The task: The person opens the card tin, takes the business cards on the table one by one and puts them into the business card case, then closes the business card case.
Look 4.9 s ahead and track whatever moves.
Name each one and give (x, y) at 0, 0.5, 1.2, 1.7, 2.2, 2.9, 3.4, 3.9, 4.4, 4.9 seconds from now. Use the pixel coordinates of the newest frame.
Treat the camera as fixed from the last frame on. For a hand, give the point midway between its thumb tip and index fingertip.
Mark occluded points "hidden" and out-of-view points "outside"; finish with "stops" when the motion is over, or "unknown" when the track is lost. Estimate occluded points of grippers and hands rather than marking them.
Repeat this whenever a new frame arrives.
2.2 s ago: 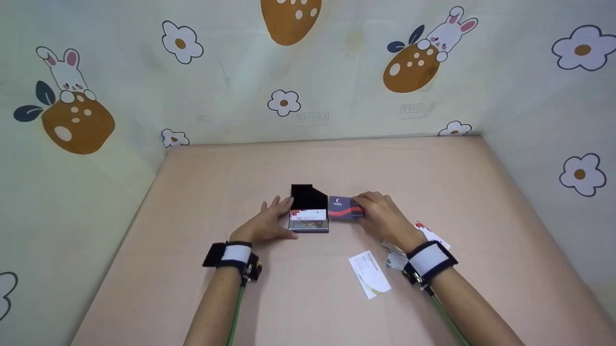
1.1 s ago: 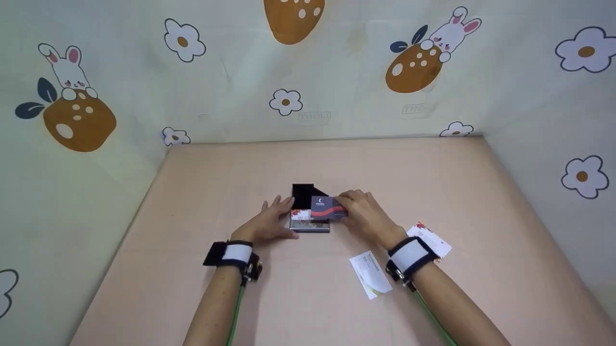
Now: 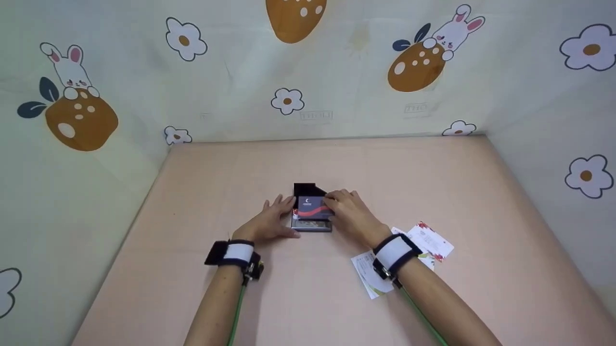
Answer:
dark blue business card with red wave: (316, 208) (312, 207) (311, 207) (311, 208) (311, 209) (311, 213) (311, 217) stops
right hand: (322, 210) (318, 210) (317, 210) (317, 212) (316, 216) (315, 222) (311, 235) (314, 231) stops

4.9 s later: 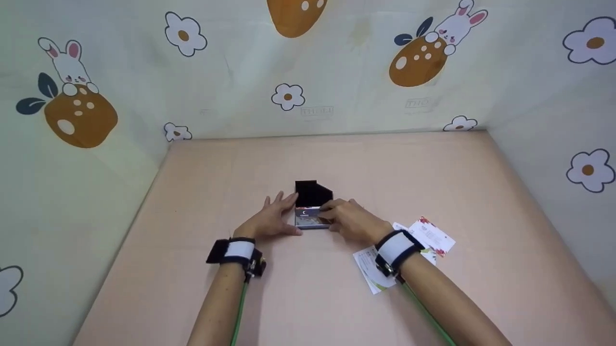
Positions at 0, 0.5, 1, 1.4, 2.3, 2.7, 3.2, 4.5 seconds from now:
right hand: (319, 225) (318, 225) (331, 226) (352, 229) (376, 234) (392, 239) (415, 241) (434, 243)

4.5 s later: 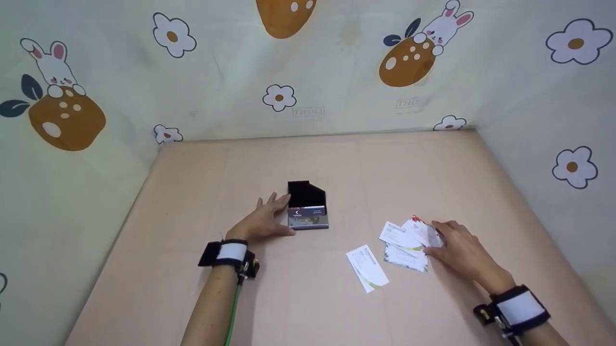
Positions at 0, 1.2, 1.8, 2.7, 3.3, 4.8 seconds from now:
white business card with red flowers: (423, 234) (421, 233) (419, 231) (401, 228) (388, 223) (350, 215)
right hand: (426, 241) (425, 241) (423, 240) (408, 236) (394, 231) (354, 221)

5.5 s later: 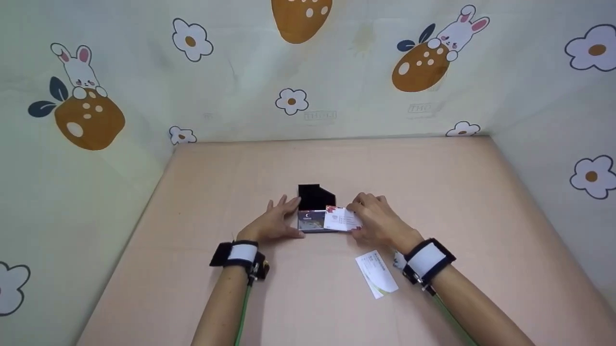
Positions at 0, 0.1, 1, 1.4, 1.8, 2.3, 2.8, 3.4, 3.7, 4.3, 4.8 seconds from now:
white business card with red flowers: (343, 219) (341, 219) (327, 213) (324, 212) (319, 210) stops
right hand: (346, 224) (345, 224) (330, 218) (326, 216) (320, 215) stops

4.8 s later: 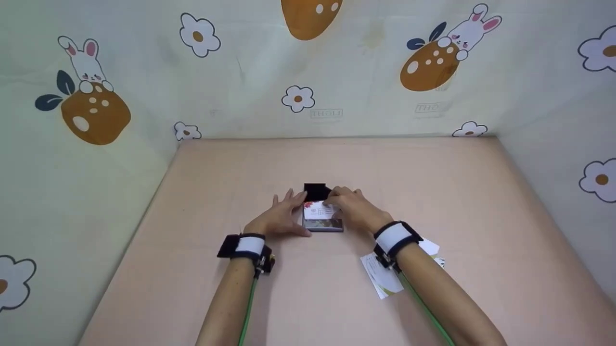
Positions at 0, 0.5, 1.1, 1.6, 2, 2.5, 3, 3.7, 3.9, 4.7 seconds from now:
right hand: (325, 213) (325, 214) (324, 216) (323, 220) (323, 224) (333, 225) (365, 232) (395, 239) (403, 242) (420, 251)

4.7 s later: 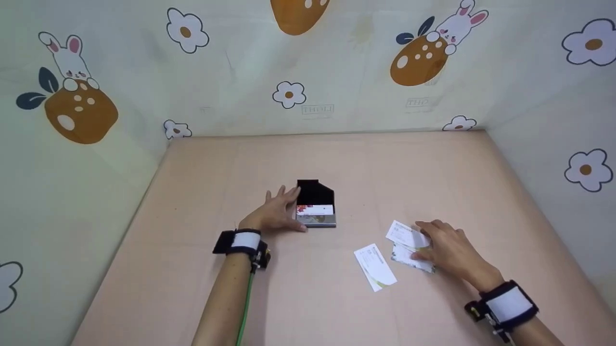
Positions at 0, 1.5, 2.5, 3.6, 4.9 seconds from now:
white business card with green swoosh: (407, 235) (406, 228) (375, 210) (342, 204) (311, 204)
right hand: (412, 243) (411, 235) (383, 213) (350, 206) (323, 204)

